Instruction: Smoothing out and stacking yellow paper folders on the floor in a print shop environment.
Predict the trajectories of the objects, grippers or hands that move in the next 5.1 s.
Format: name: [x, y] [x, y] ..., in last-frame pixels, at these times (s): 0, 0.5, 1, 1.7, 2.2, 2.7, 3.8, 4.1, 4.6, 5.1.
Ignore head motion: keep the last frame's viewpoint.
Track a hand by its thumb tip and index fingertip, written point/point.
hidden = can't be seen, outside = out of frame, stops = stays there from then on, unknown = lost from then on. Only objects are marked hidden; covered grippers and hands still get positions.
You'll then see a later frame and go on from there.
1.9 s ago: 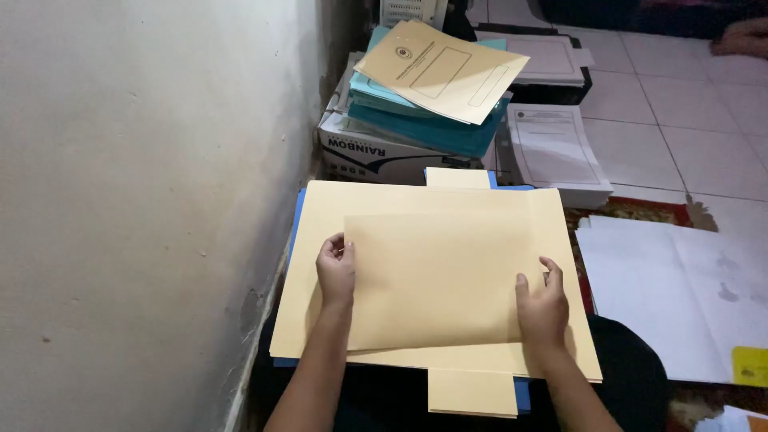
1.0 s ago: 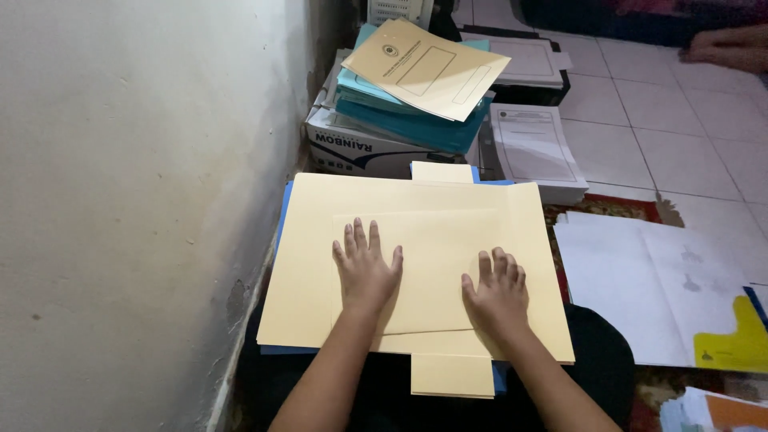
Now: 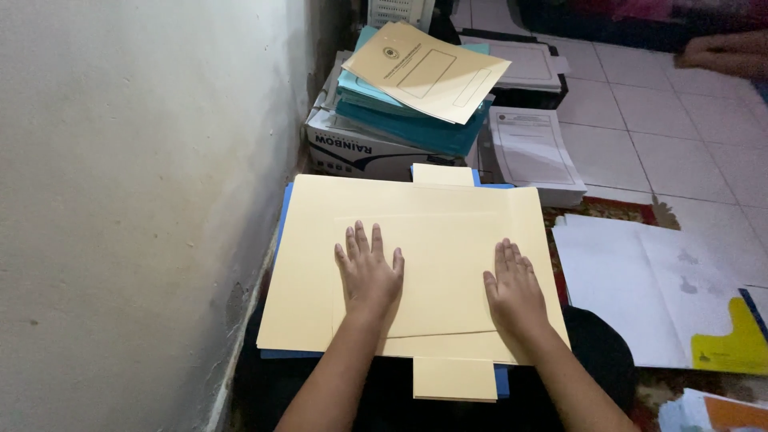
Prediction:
left hand: [396, 249]/[376, 228] [399, 248]/[377, 228] [390, 250]/[375, 228] [391, 250]/[373, 222] [392, 250]/[377, 226] [391, 267]/[379, 242] [382, 225]/[358, 207] [379, 290]/[351, 264] [389, 243]/[359, 223] [397, 236]/[393, 213]
right hand: [486, 273]/[496, 249] [465, 237]/[486, 215] [391, 247]/[395, 218] [477, 288]/[503, 258] [418, 247]/[440, 223] [421, 240]/[435, 216] [465, 248]/[489, 230] [464, 249]/[490, 231] [463, 248]/[491, 232] [400, 240]/[403, 213]

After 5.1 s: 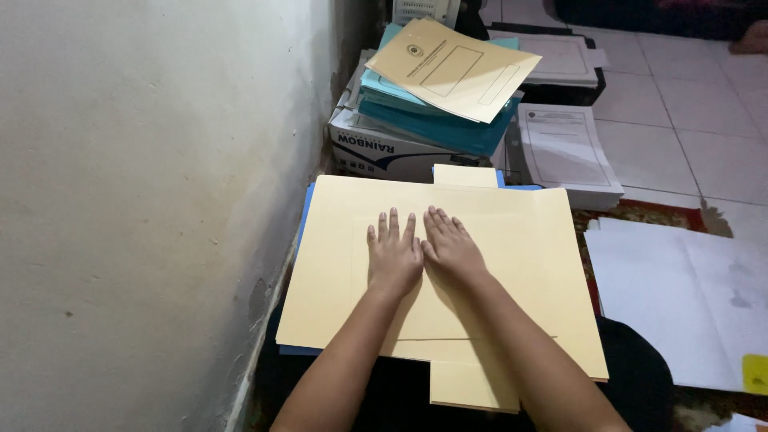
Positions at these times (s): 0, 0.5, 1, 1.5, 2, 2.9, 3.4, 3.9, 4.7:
left hand: [418, 240]/[414, 217] [417, 240]/[405, 216] [414, 243]/[406, 219] [412, 242]/[403, 218] [416, 241]/[398, 218] [412, 320]/[396, 281] [414, 254]/[402, 232] [397, 230]/[392, 209] [405, 251]/[395, 226]
right hand: [421, 245]/[425, 217] [496, 293]/[519, 264] [419, 268]/[430, 238] [487, 234]/[511, 215] [490, 271]/[523, 249] [491, 313]/[525, 275] [476, 266]/[515, 240] [477, 236]/[500, 214] [487, 263]/[518, 234]

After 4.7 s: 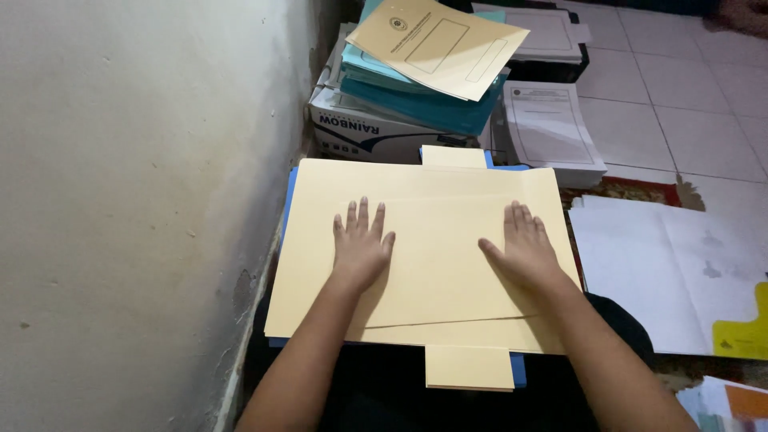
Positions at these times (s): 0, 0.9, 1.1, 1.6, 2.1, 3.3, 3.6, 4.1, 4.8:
folded yellow paper folder: [434, 257] [435, 258] [434, 259] [439, 265] [522, 286] [463, 27] [442, 42] stops
left hand: [394, 232]/[382, 208] [386, 290]/[372, 255] [387, 302]/[375, 267] [388, 306]/[366, 269] [415, 307]/[414, 275] [428, 172]/[434, 188] [425, 175]/[433, 188] [424, 185]/[427, 171] [439, 335]/[445, 302]
right hand: [476, 241]/[506, 211] [497, 301]/[523, 273] [501, 304]/[521, 274] [537, 269]/[537, 286] [596, 344]/[556, 300] [501, 69]/[506, 62] [485, 73]/[493, 72] [498, 222]/[492, 217] [469, 391]/[471, 346]

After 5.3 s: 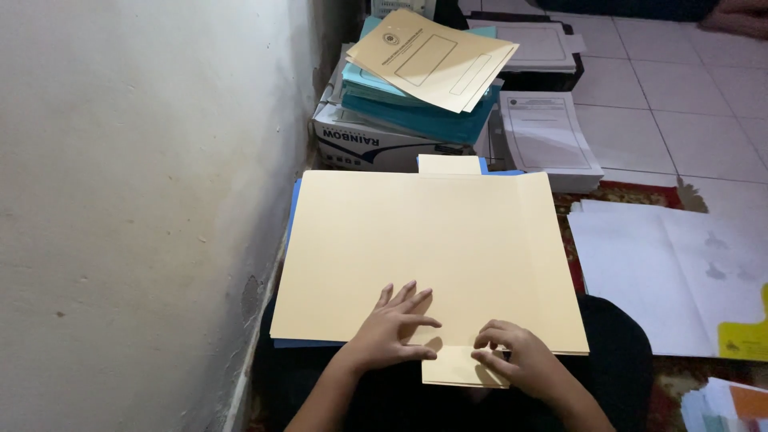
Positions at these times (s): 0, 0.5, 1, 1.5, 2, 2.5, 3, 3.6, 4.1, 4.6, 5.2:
left hand: [436, 357]/[440, 329] [438, 346]/[438, 328] [433, 330]/[438, 329] [428, 330]/[427, 334] [430, 343]/[413, 344] [439, 325]/[432, 324] [432, 317]/[431, 322] [425, 313]/[425, 317] [422, 316]/[421, 320] [437, 332]/[437, 308] [435, 317]/[440, 304]
right hand: [473, 355]/[475, 355] [470, 363]/[465, 362] [479, 331]/[483, 340] [484, 329]/[479, 324] [494, 319]/[491, 327] [500, 298]/[510, 316] [494, 312]/[498, 328] [495, 359]/[487, 335] [495, 332]/[495, 341] [488, 324]/[487, 294] [490, 341]/[479, 313]

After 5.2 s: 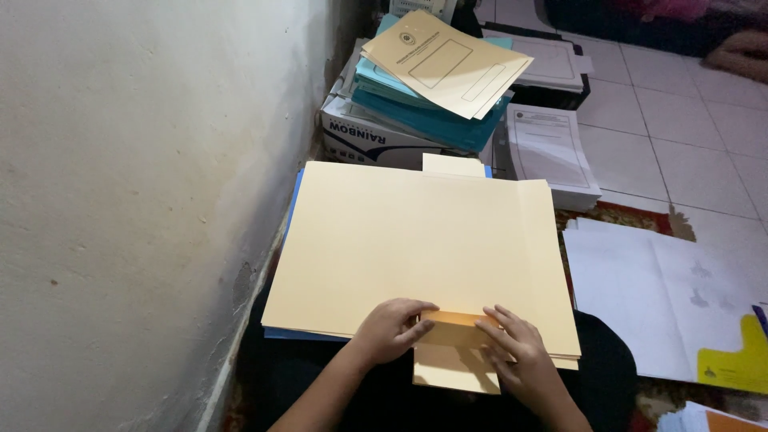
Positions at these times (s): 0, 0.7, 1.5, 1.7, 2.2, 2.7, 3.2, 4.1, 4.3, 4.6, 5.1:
left hand: [434, 322]/[437, 309] [438, 334]/[432, 319] [440, 331]/[430, 306] [438, 320]/[429, 308] [432, 302]/[440, 300] [431, 293]/[431, 288] [428, 289]/[429, 282] [420, 298]/[431, 283] stops
right hand: [484, 350]/[476, 321] [459, 355]/[461, 311] [452, 352]/[460, 307] [453, 353]/[460, 308] [466, 349]/[469, 307] [453, 331]/[461, 288] [427, 310]/[435, 274] [425, 309]/[435, 272] [445, 301]/[457, 266] [453, 296]/[469, 263] [436, 314]/[442, 277]

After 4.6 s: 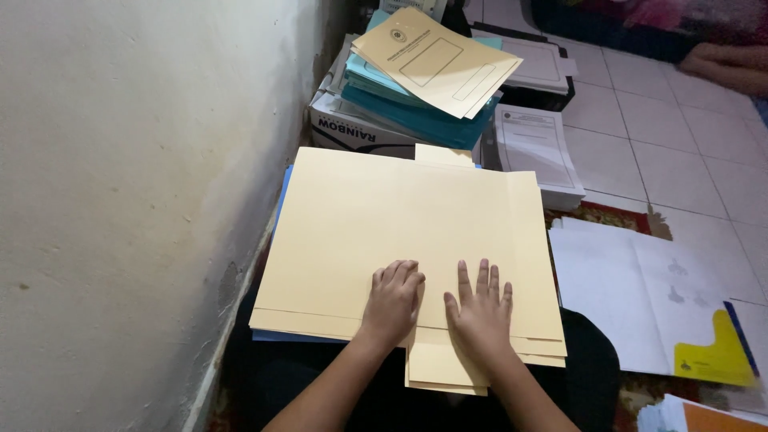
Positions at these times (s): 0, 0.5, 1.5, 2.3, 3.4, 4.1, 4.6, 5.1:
left hand: [416, 291]/[423, 280] [415, 292]/[423, 280] [415, 286]/[421, 277] [426, 288]/[421, 280] [413, 287]/[418, 281] [435, 291]/[431, 259] [424, 288]/[425, 257] [421, 285]/[421, 253]
right hand: [445, 294]/[462, 261] [429, 312]/[434, 275] [428, 309]/[453, 273] [417, 301]/[441, 268] [435, 306]/[455, 271] [450, 302]/[467, 268] [426, 294]/[440, 259] [436, 295]/[455, 261]

